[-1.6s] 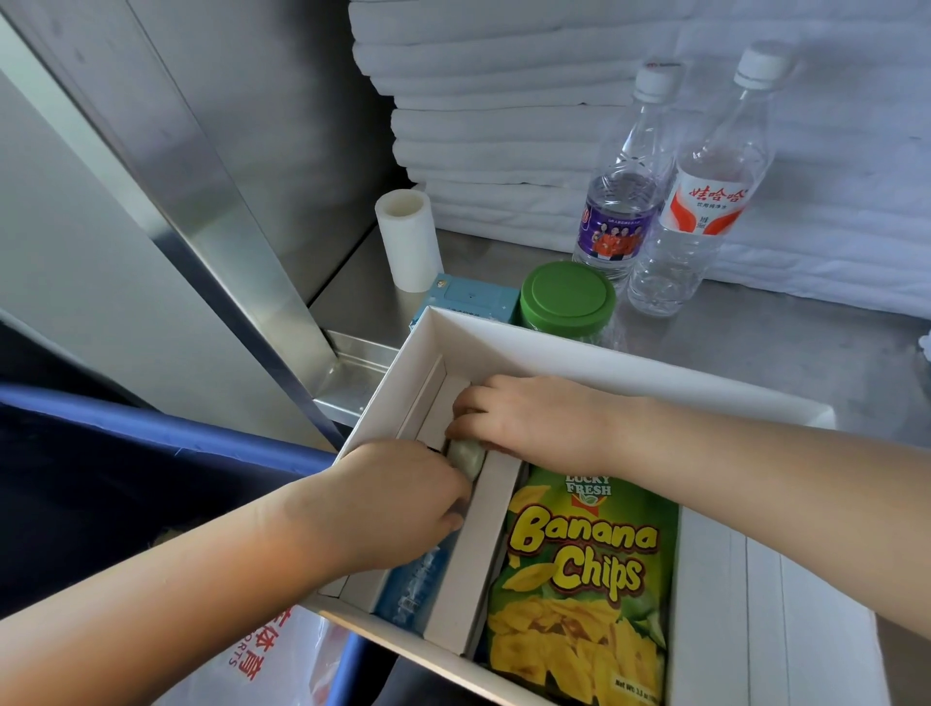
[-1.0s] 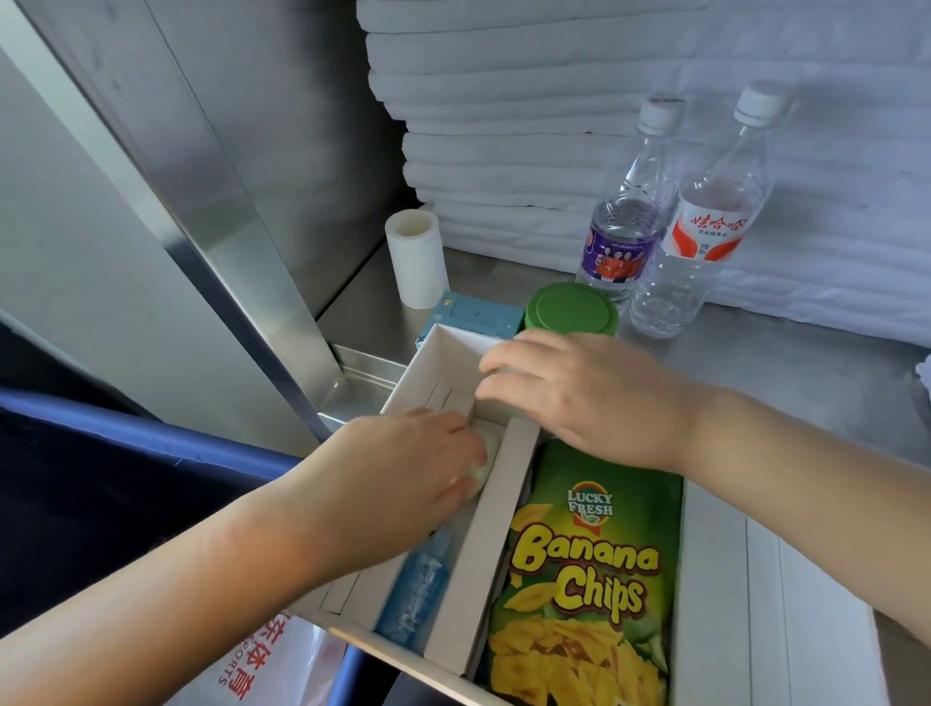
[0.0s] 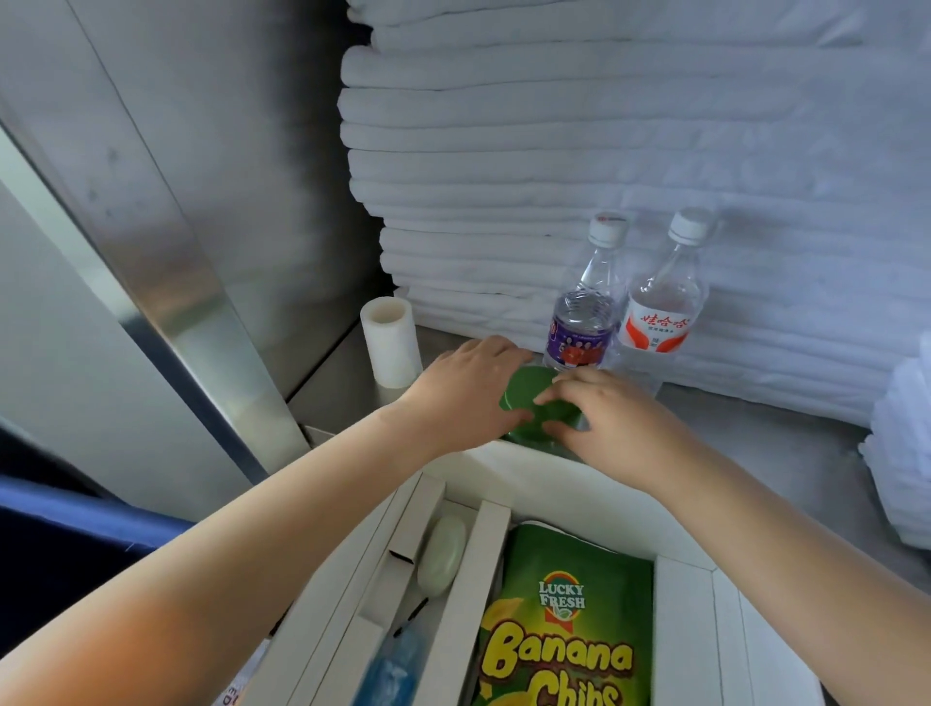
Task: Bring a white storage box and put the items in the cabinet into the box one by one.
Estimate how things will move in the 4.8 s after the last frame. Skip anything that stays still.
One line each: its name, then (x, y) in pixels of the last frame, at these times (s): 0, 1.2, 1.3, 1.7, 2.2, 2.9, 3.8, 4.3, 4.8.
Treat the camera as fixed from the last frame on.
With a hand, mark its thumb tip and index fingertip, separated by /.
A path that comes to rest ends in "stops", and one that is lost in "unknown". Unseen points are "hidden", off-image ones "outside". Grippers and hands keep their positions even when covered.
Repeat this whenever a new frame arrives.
purple-label water bottle: (585, 317) (585, 317) (585, 317) (585, 317) (590, 311) (575, 249) (512, 514) (539, 525) (530, 541)
red-and-white-label water bottle: (658, 320) (658, 320) (658, 320) (658, 320) (659, 329) (718, 272) (702, 440) (721, 441) (705, 451)
left hand: (532, 410)/(535, 347) (566, 416)/(556, 347) (570, 401)/(558, 342) (601, 329)/(566, 264) (614, 333)/(580, 260) (623, 286)/(574, 151) (534, 565)/(589, 453) (534, 540)/(603, 466) (540, 569)/(550, 491)
right hand: (542, 423)/(532, 395) (576, 382)/(568, 364) (597, 361)/(589, 350) (670, 328)/(720, 275) (628, 337)/(691, 290) (685, 275)/(771, 215) (686, 473)/(711, 353) (699, 470)/(739, 358) (679, 492)/(718, 359)

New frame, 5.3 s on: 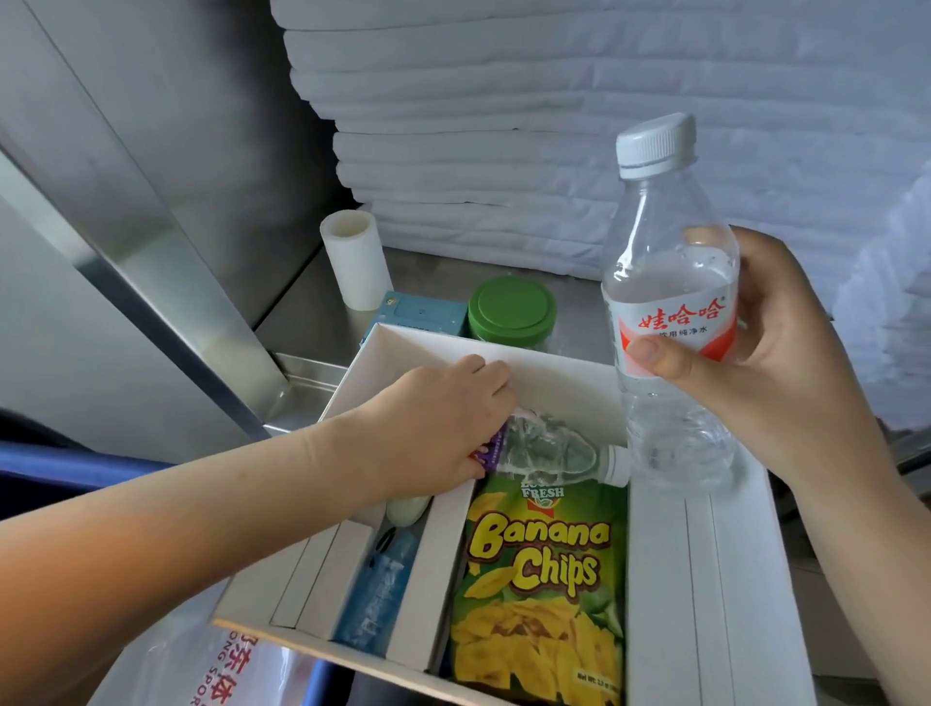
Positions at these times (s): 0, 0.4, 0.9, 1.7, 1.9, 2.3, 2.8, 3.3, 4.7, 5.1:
purple-label water bottle: (502, 441) (480, 538) (465, 627) (454, 603) stops
red-and-white-label water bottle: (672, 320) (643, 338) (590, 384) (564, 520) (565, 524) (568, 553) (570, 547) (569, 537) stops
left hand: (505, 454)/(517, 400) (490, 587)/(505, 492) (446, 663)/(501, 560) (460, 492)/(450, 487) (468, 494)/(478, 463) (480, 545)/(477, 488) (507, 526)/(509, 475) (509, 516)/(513, 466) (408, 337)/(438, 303) (419, 334)/(446, 304)
right hand: (645, 344)/(693, 229) (617, 349)/(657, 243) (558, 413)/(579, 296) (523, 532)/(493, 434) (544, 545)/(496, 444) (551, 559)/(505, 499) (589, 563)/(556, 499) (577, 514)/(544, 455) (491, 350)/(472, 284) (519, 356)/(501, 276)

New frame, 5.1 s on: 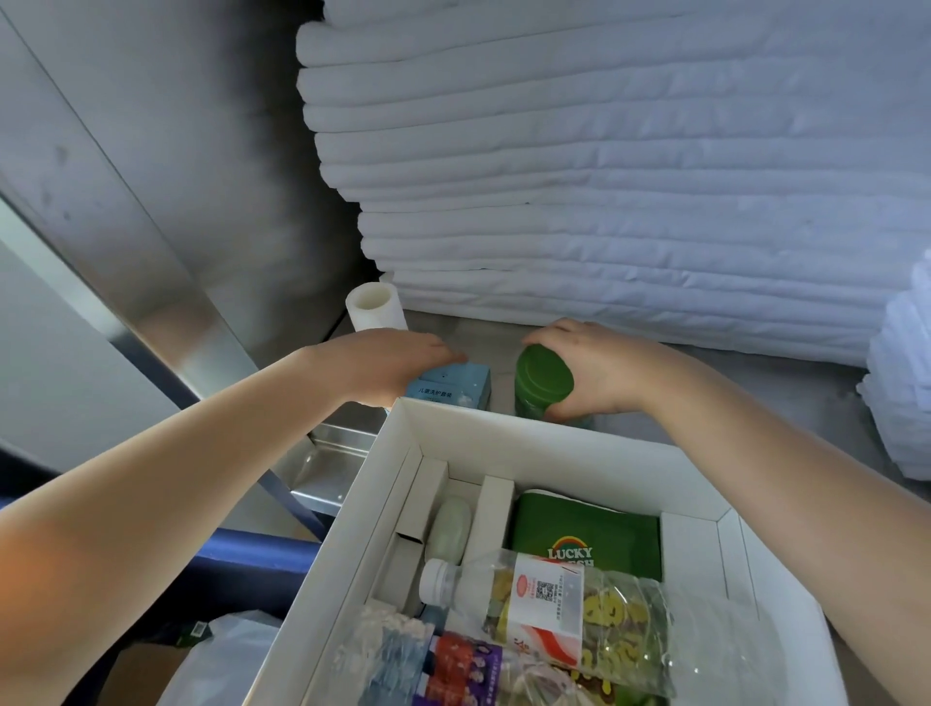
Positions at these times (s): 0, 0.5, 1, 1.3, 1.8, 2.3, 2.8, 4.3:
small blue carton: (448, 386) (478, 325) (472, 495) (468, 492) (479, 502) (469, 503) (475, 516) (494, 524)
green-lidded jar: (545, 378) (548, 379) (546, 381) (546, 382) (547, 382) (594, 341) (595, 522) (616, 564)
left hand: (440, 399)/(466, 367) (453, 377)/(498, 263) (443, 545)/(499, 439) (440, 531)/(474, 444) (468, 538)/(485, 482) (452, 531)/(473, 477) (466, 536)/(473, 500) (479, 461)/(483, 451)
right hand: (539, 420)/(519, 339) (536, 416)/(521, 345) (539, 415)/(520, 342) (540, 416)/(521, 341) (540, 416)/(521, 344) (593, 393)/(558, 254) (618, 576)/(528, 481) (587, 501)/(538, 468)

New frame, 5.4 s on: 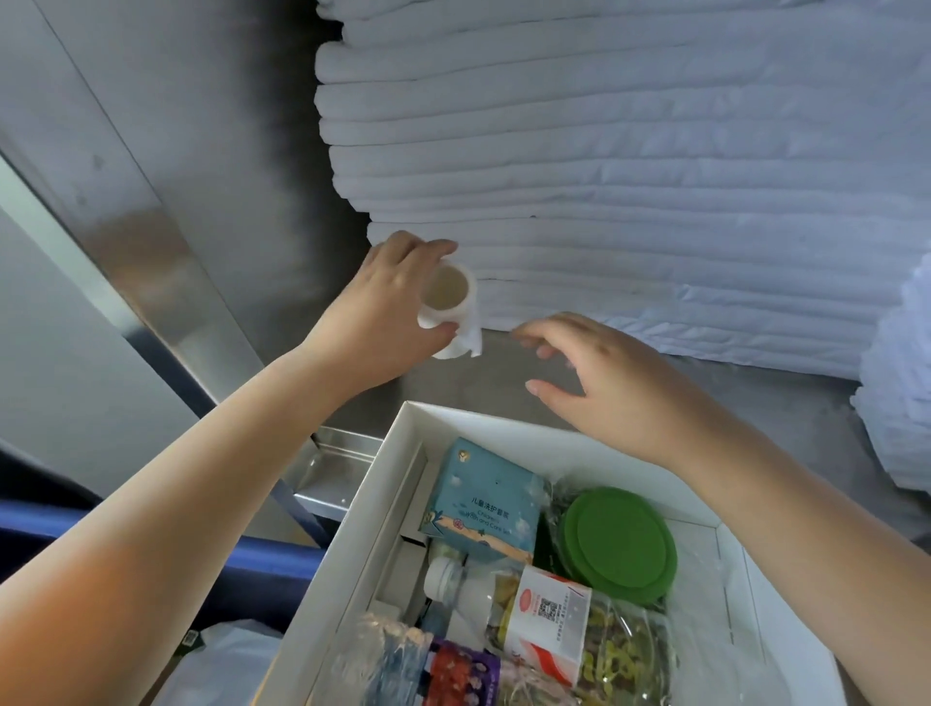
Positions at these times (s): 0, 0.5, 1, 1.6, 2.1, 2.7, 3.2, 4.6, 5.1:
white paper roll: (448, 306) (574, 447) (597, 506) (558, 524) (614, 516) (642, 532) (634, 530) (673, 549) (711, 625)
left hand: (452, 320)/(450, 237) (567, 488)/(603, 395) (546, 523)/(574, 449) (513, 536)/(552, 474) (562, 518)/(596, 459) (577, 593)/(591, 535) (505, 637)/(550, 553) (648, 697)/(645, 584) (613, 685)/(660, 609)
right hand: (526, 381)/(508, 330) (595, 506)/(577, 381) (602, 549)/(573, 452) (558, 551)/(536, 483) (623, 546)/(589, 466) (637, 558)/(606, 456) (639, 563)/(598, 463) (663, 580)/(626, 478) (670, 627)/(632, 520)

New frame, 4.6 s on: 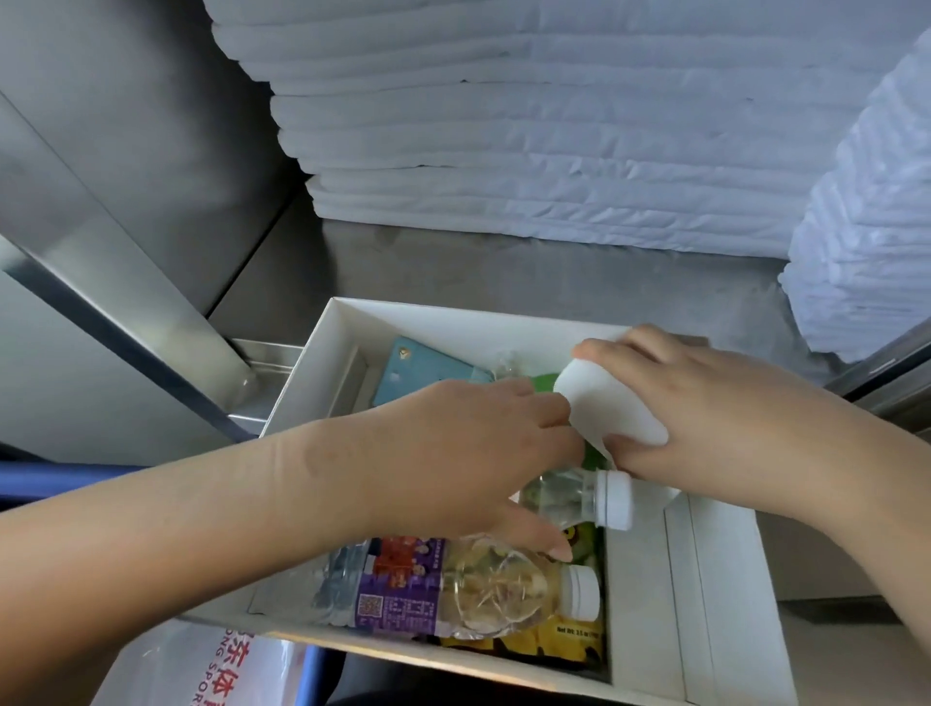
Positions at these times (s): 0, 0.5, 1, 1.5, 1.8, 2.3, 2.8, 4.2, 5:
white storage box: (495, 480) (495, 480) (495, 480) (495, 480) (495, 480) (493, 490) (503, 491) (477, 551) (452, 591)
red-and-white-label water bottle: (524, 495) (525, 516) (398, 448) (431, 454) (455, 491) stops
white paper roll: (608, 410) (641, 470) (646, 607) (652, 594) stops
left hand: (582, 543)/(583, 451) (552, 541)/(597, 473) (589, 580)/(626, 537) (585, 586)/(625, 563) (424, 393)/(450, 320) (322, 379)/(375, 318) (318, 364)/(343, 316) (339, 609)/(261, 482) (267, 531)/(255, 587)
right hand: (599, 443)/(565, 353) (603, 481)/(571, 391) (598, 502)/(620, 494) (611, 458)/(577, 429) (703, 387)/(648, 321) (705, 384)/(653, 311) (713, 382)/(666, 304) outside/(709, 543) (766, 634)/(749, 701)

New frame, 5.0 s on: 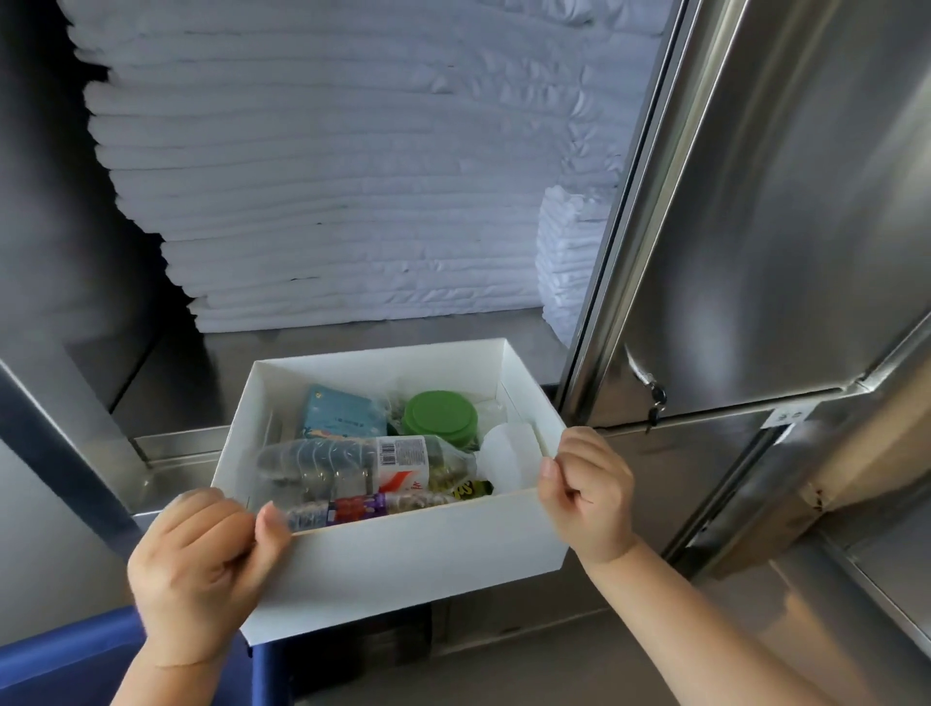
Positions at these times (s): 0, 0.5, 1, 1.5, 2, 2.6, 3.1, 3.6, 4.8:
white storage box: (396, 480) (572, 515) outside outside outside outside outside outside (908, 196)
left hand: (262, 484)/(244, 559) (403, 474)/(365, 576) outside outside outside outside outside outside/(917, 191) (861, 191)/(835, 197)
right hand: (551, 434)/(568, 492) (740, 438)/(752, 508) outside outside outside outside outside outside (929, 200)/(921, 196)

